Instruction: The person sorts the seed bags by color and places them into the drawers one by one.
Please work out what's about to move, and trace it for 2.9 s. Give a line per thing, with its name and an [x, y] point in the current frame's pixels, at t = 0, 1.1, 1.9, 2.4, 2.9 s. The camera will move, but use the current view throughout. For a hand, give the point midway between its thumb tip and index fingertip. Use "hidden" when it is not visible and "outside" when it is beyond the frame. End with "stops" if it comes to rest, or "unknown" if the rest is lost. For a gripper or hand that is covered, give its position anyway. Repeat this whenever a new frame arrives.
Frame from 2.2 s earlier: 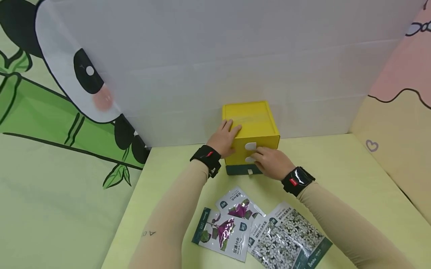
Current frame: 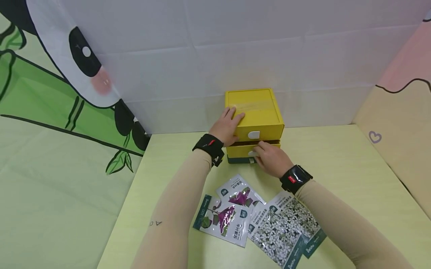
yellow drawer with white handle: hidden [254, 158] [256, 165] stops

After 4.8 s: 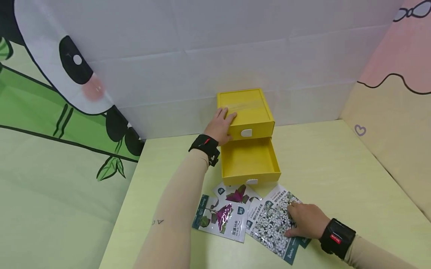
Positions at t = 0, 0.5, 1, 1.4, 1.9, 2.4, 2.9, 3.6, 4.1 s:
white-flower seed packet: hidden [274, 230] [279, 217] [282, 211] [291, 208] [298, 188] [298, 163] [291, 152] [288, 151]

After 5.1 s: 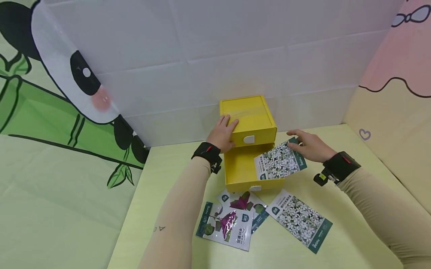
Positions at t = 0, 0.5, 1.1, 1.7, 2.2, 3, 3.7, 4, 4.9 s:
white-flower seed packet: hidden [270, 165] [270, 165] [263, 166] [256, 167] [253, 170] stops

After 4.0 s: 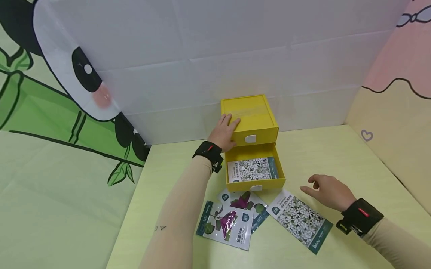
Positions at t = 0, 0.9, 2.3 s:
right hand: [297, 186] [297, 217] [300, 209]

